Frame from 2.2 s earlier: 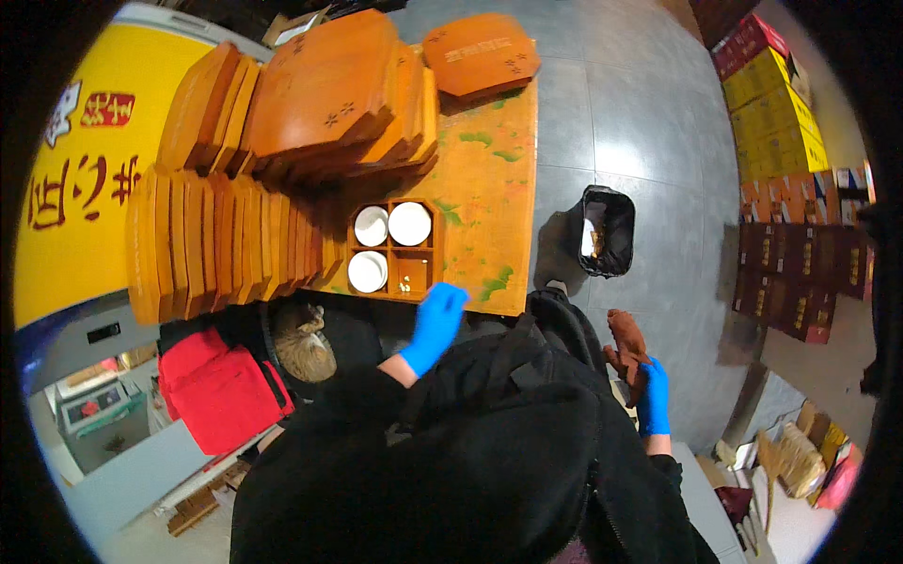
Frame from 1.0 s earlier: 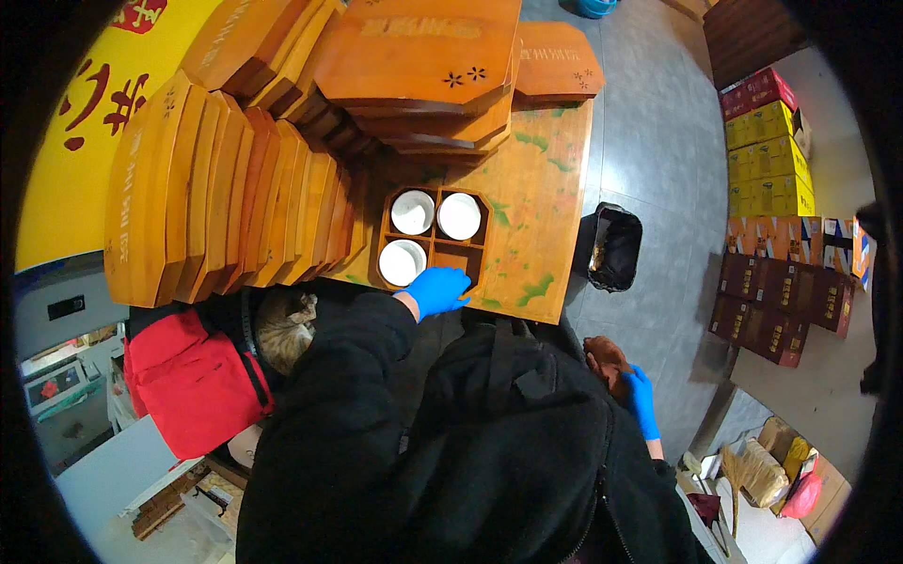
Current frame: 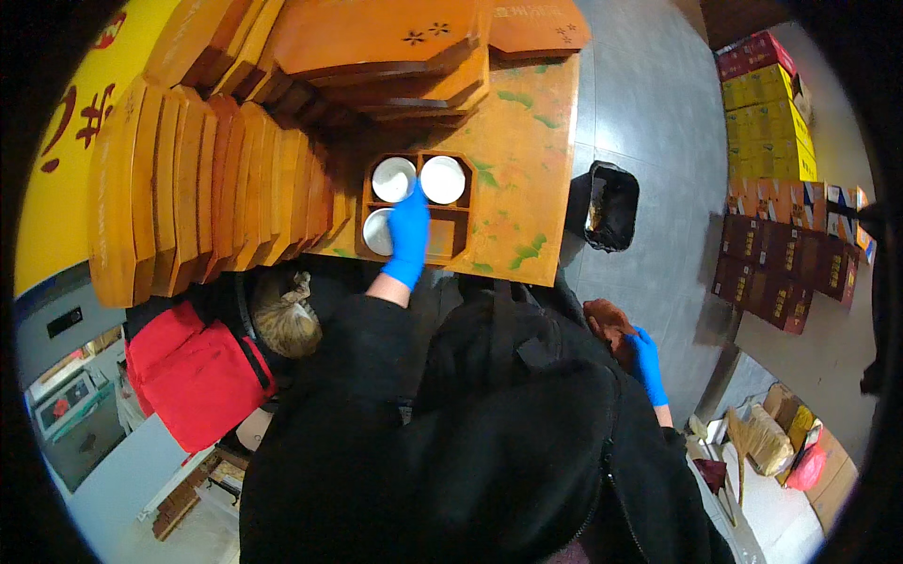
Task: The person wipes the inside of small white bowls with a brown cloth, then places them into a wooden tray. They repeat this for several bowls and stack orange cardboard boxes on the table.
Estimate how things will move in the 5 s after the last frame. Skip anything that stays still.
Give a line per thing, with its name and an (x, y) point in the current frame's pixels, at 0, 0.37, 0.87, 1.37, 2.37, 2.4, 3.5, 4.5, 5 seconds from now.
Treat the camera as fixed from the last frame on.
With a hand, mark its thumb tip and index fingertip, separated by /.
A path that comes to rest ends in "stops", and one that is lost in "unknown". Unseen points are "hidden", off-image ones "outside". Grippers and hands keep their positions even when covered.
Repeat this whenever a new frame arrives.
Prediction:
brown cloth: (610, 329) (623, 322) (632, 304) (445, 228) (593, 322) (596, 323) (599, 302) (683, 269) (647, 239)
small white bowl: (394, 179) (394, 179) (394, 179) (394, 179) (397, 179) (396, 178) (600, 251) (630, 247) (601, 235)
left hand: (425, 196)/(424, 206) (555, 231)/(555, 227) (630, 234)/(631, 247) (435, 282)/(441, 269) (401, 179)/(388, 189) (388, 178)/(375, 190) (585, 212)/(606, 212) (640, 271)/(642, 236) (603, 216)/(598, 209)
right hand: (628, 335)/(621, 328) (642, 341)/(636, 335) (645, 312)/(638, 305) (463, 239)/(462, 222) (592, 304)/(583, 303) (597, 305)/(586, 303) (616, 252)/(599, 252) (679, 275)/(685, 261) (590, 258)/(587, 247)

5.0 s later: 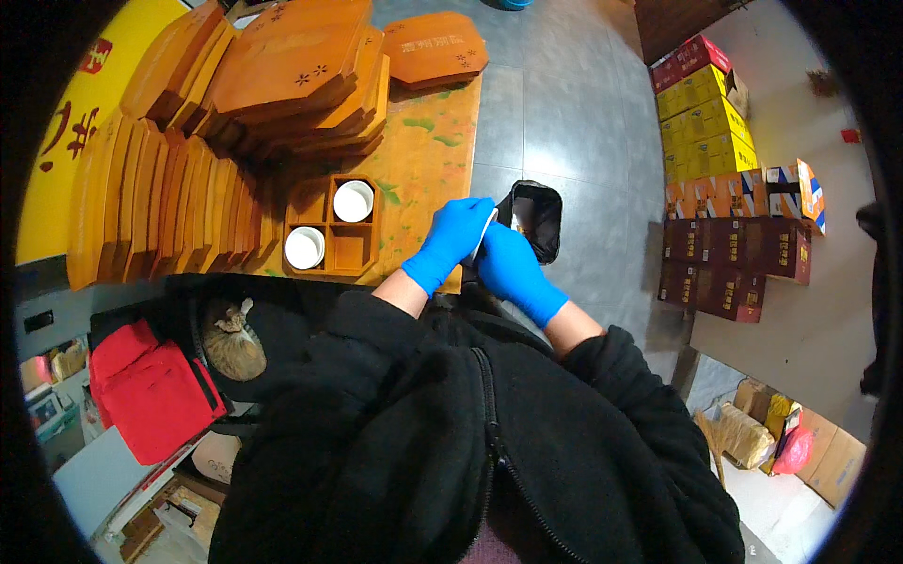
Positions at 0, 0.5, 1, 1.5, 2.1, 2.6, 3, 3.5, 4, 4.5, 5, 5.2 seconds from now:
brown cloth: (537, 231) (463, 195) (345, 222) (312, 213) (516, 294) (512, 338) (442, 297) (416, 308) (409, 266) (376, 107) (372, 45) (409, 32)
wooden four-compartment tray: (330, 226) (330, 226) (330, 226) (330, 226) (330, 226) (330, 226) (330, 226) (330, 226) (347, 228) (301, 302) (110, 334) (66, 242)
small white bowl: (485, 231) (444, 219) (318, 305) (309, 365) (302, 215) (308, 206) (308, 206) (308, 206) (322, 209) (267, 275) (81, 286) (59, 194)
small white bowl: (353, 202) (353, 202) (353, 202) (353, 202) (353, 202) (353, 202) (353, 202) (353, 202) (365, 201) (318, 276) (108, 288) (79, 184)
small white bowl: (305, 247) (305, 247) (305, 247) (305, 247) (305, 247) (309, 251) (311, 249) (360, 246) (376, 246) (332, 333) (149, 386) (87, 284)
small white bowl: hidden hidden hidden hidden hidden hidden hidden (315, 250) (332, 255) (280, 332) (107, 371) (61, 280)
octagonal orange wooden lid: (292, 54) (292, 54) (292, 54) (292, 54) (292, 54) (292, 54) (292, 54) (292, 54) (292, 54) (292, 48) (322, 0) outside
left hand: (488, 215)/(486, 210) (435, 196)/(444, 205) (297, 285)/(323, 279) (307, 358)/(310, 349) (296, 213)/(292, 209) (302, 238)/(285, 233) (300, 251)/(299, 266) (339, 252)/(330, 270) (334, 271)/(339, 271) (305, 367)/(288, 356) (126, 414)/(118, 396) (56, 323)/(66, 302)
right hand: (476, 254)/(474, 244) (441, 211)/(450, 200) (350, 190)/(343, 194) (317, 218)/(311, 213) (512, 300)/(521, 305) (500, 313)/(506, 320) (423, 273)/(437, 274) (399, 275)/(412, 272) (400, 220)/(414, 219) (353, 49)/(366, 65) outside/(374, 2) outside

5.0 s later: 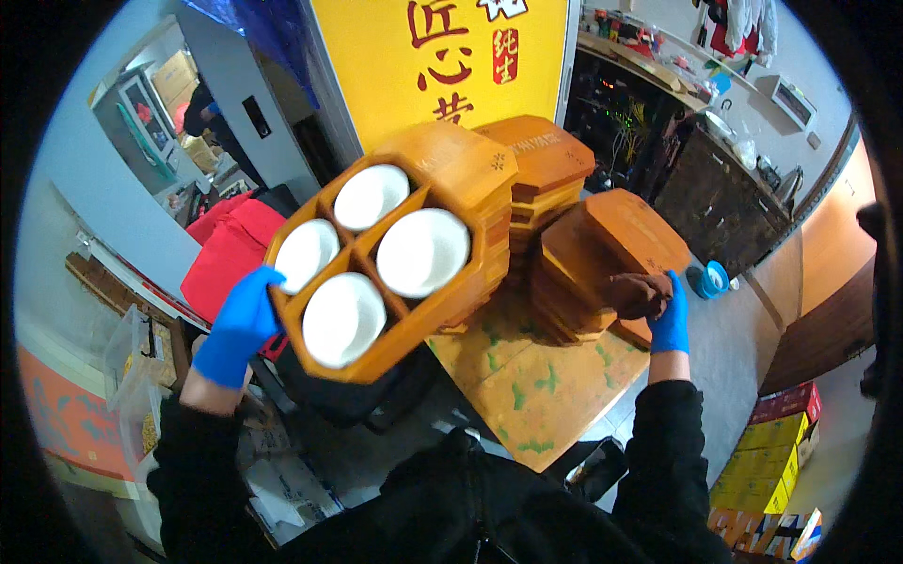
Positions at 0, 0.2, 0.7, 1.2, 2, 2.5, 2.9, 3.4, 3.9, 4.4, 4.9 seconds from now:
brown cloth: (638, 295) (664, 311) (586, 253) (488, 229) (511, 269) (641, 370) (610, 334) (626, 297) (645, 411) (634, 430) (638, 249)
wooden four-compartment tray: (361, 257) (406, 165) (429, 146) (401, 192) (414, 217) stops
small white bowl: (371, 197) (418, 121) (434, 117) hidden hidden hidden hidden hidden hidden hidden hidden
small white bowl: (423, 252) (463, 163) (467, 138) hidden hidden hidden hidden hidden hidden hidden hidden
small white bowl: (343, 320) (385, 210) (433, 168) hidden hidden hidden hidden hidden hidden hidden hidden
small white bowl: (306, 255) (351, 161) (389, 144) hidden hidden hidden hidden hidden hidden hidden hidden
octagonal orange wooden lid: (639, 237) (672, 239) (547, 133) (431, 137) (423, 152) (433, 145) stops
octagonal orange wooden lid: (586, 257) (586, 257) (586, 257) (586, 257) (586, 257) (586, 257) (594, 248) (626, 223) (678, 321) (673, 343) (635, 166)
wooden four-compartment tray: hidden hidden hidden hidden hidden hidden hidden (593, 258) (593, 259) (583, 274) (551, 332)
small white bowl: hidden hidden hidden hidden hidden hidden hidden (567, 255) (562, 257) (548, 264) (511, 316)
small white bowl: hidden hidden hidden hidden hidden hidden hidden (595, 284) (597, 290) (579, 304) (534, 373)
small white bowl: hidden hidden hidden hidden hidden hidden hidden (623, 258) (624, 261) (616, 277) (591, 348)
small white bowl: hidden hidden hidden hidden hidden hidden hidden (592, 231) (591, 233) (586, 244) (566, 293)
left hand: (284, 294)/(291, 277) (325, 175)/(336, 176) (370, 144)/(380, 153) (348, 148)/(361, 160) (346, 166)/(355, 161) (387, 473)/(390, 463) (381, 415)/(380, 407) (522, 315)/(522, 312) (574, 280)/(552, 269) (558, 294)/(552, 277) (500, 361)/(487, 323)
right hand: (672, 270)/(661, 270) (701, 285)/(685, 280) (642, 206)/(612, 195) (489, 150)/(474, 170) (507, 202)/(505, 245) (670, 323)/(643, 326) (621, 291)/(616, 310) (663, 265)/(647, 267) (686, 388)/(665, 374) (677, 404)/(662, 391) (677, 212)/(656, 218)

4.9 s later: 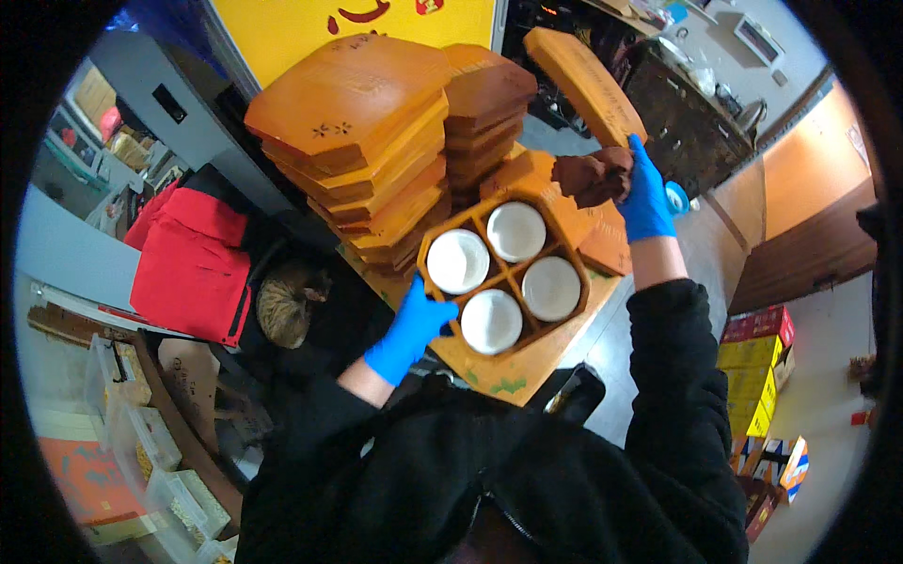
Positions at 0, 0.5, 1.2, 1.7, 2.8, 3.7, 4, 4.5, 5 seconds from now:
brown cloth: (593, 176) (500, 141) (583, 451) (566, 478) (625, 398) (632, 394) (589, 424) (568, 418) (537, 425)
octagonal orange wooden lid: (586, 89) (495, 71) (475, 68) (463, 66) stops
wooden four-compartment tray: (504, 275) (469, 334) (485, 337) stops
small white bowl: (459, 261) (434, 330) (454, 336) (454, 335) (625, 386) (613, 400) (618, 389) (579, 387) (465, 355)
small white bowl: (491, 321) (464, 370) (486, 364) (493, 361) stops
small white bowl: (550, 288) (504, 339) (515, 335) stops
small white bowl: (516, 231) (471, 301) (487, 307) stops
left hand: (454, 310)/(435, 270) (439, 365)/(418, 333) (460, 366)/(452, 365) (447, 316)/(447, 313) (633, 369)/(635, 379) (632, 409)/(633, 398) (624, 377)/(625, 371) (582, 384)/(586, 375) (471, 327)/(480, 336)
right hand: (635, 136)/(612, 142) (506, 92)/(514, 112) (611, 418)/(594, 426) (592, 452)/(579, 456) (637, 398)/(639, 390) (614, 405)/(626, 395) (610, 396)/(605, 389) (574, 402)/(575, 387) (526, 396)/(530, 396)

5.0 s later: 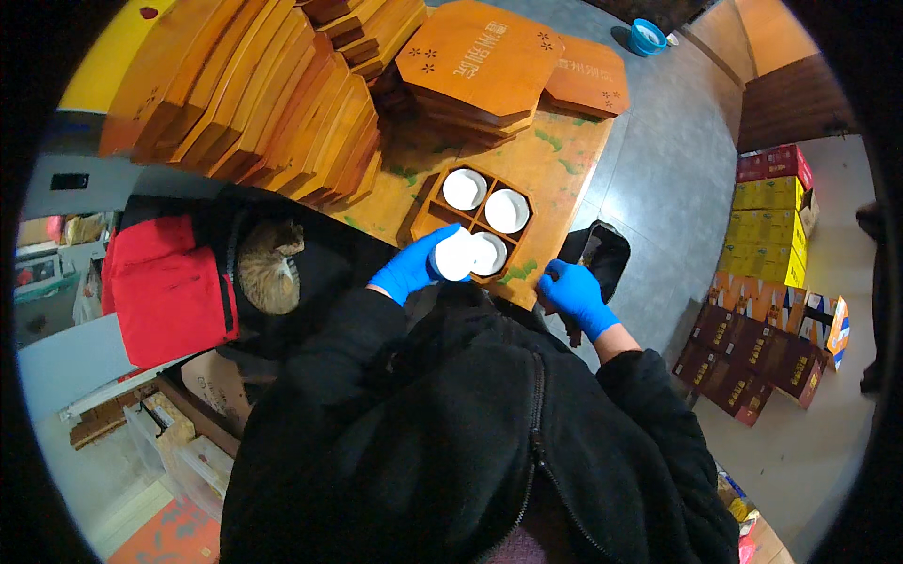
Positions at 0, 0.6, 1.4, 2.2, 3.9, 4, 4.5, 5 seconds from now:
brown cloth: (562, 313) (586, 312) (618, 309) (602, 284) (557, 231) (547, 222) (511, 269) (633, 300)
small white bowl: (453, 255) (443, 233) stops
small white bowl: (487, 254) (482, 253) (582, 288) (592, 295) (484, 252) stops
small white bowl: (506, 210) (506, 210) (506, 210) (506, 210) (505, 208) (505, 208) (501, 227) (640, 279)
left hand: (448, 221)/(464, 227) (430, 231)/(428, 214) (601, 267)/(598, 266) (615, 249)/(622, 262) (462, 265)/(465, 256) (461, 264)/(465, 251) (484, 209)/(511, 221) (642, 287)/(640, 249)
right hand: (540, 281)/(545, 279) (505, 262)/(508, 262) (645, 278)/(626, 275) (620, 296)/(618, 283) (515, 237)/(513, 232) (510, 236)/(511, 232) (517, 263)/(512, 252) (649, 276)/(632, 262)

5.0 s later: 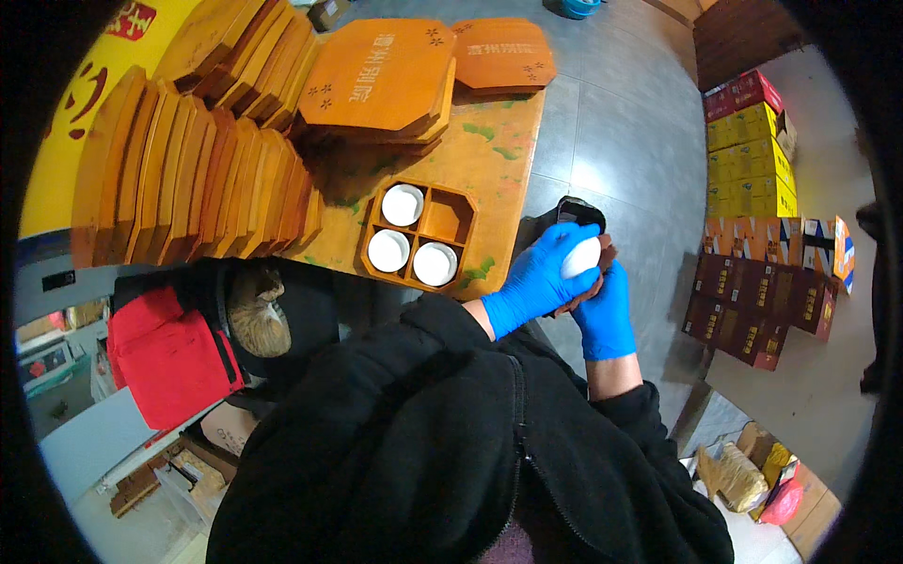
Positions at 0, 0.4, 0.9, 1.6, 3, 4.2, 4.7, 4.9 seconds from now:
brown cloth: (593, 278) (561, 291) (541, 236) (509, 289) (393, 394) (608, 396) (599, 392) (599, 392)
small white bowl: (580, 258) (590, 227) (532, 249) (523, 204) (449, 218) stops
left hand: (592, 264)/(583, 223) (593, 230)/(599, 217) (546, 233)/(561, 228) (528, 199)/(533, 199) (431, 147)/(426, 149) (395, 192)/(390, 180) (392, 202)/(385, 199) (394, 214)/(377, 214)
right hand: (603, 249)/(584, 238) (562, 274)/(564, 252) (549, 255)/(543, 238) (518, 239)/(519, 222) (334, 345)/(339, 321) (626, 366)/(626, 364) (610, 364)/(610, 365) (610, 360)/(609, 360)

